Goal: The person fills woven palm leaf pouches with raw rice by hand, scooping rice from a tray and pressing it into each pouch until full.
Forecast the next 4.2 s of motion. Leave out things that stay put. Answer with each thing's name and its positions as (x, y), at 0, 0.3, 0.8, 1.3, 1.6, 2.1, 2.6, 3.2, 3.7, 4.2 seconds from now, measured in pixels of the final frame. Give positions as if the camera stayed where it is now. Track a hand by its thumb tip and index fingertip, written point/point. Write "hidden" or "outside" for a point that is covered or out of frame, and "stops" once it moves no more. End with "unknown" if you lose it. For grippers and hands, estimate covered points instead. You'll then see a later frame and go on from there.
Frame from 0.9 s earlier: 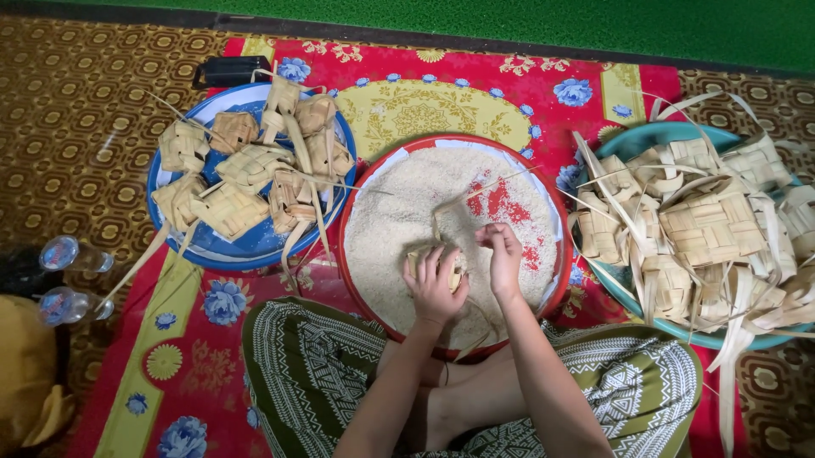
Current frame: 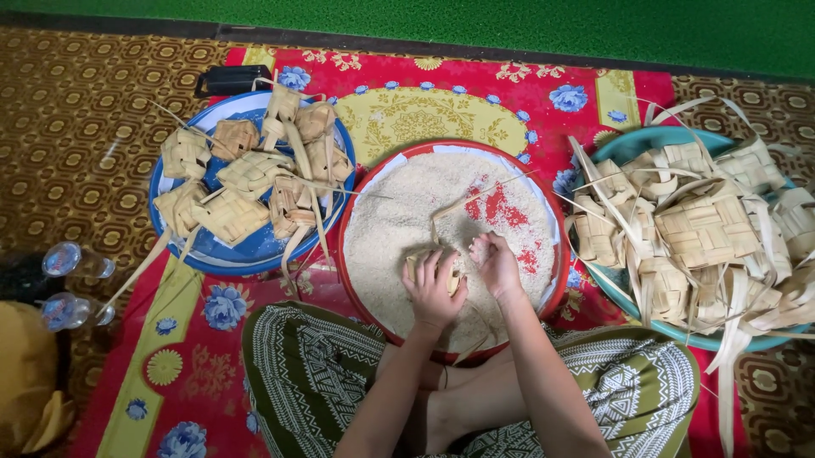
right hand: (492, 229)/(484, 232) (463, 237)/(455, 240) (488, 239)/(486, 237) (487, 234)/(479, 235) (486, 230)/(468, 237) (487, 236)/(478, 237) (489, 239)/(481, 236) (447, 254)/(440, 256) (513, 243)/(509, 245) (504, 241)/(496, 240)

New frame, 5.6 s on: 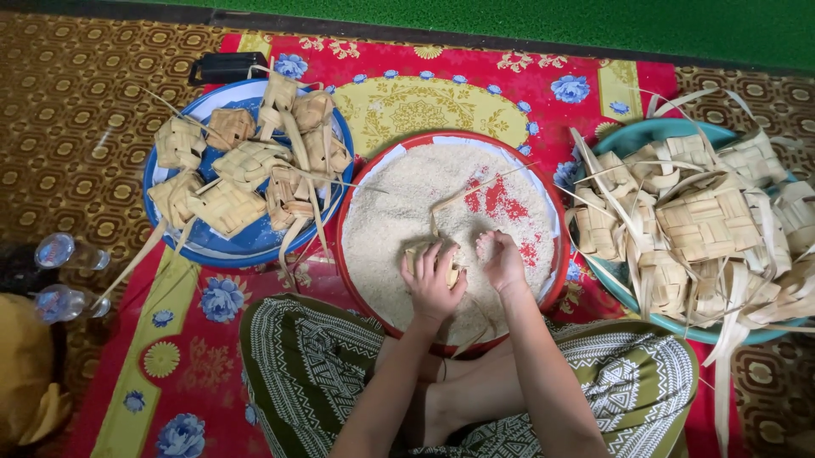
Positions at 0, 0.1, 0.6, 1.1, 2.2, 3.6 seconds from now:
right hand: (499, 231)/(491, 232) (505, 222)/(493, 224) (455, 240)/(447, 243) (472, 246)/(470, 243) (478, 234)/(477, 233) (472, 231)/(462, 222)

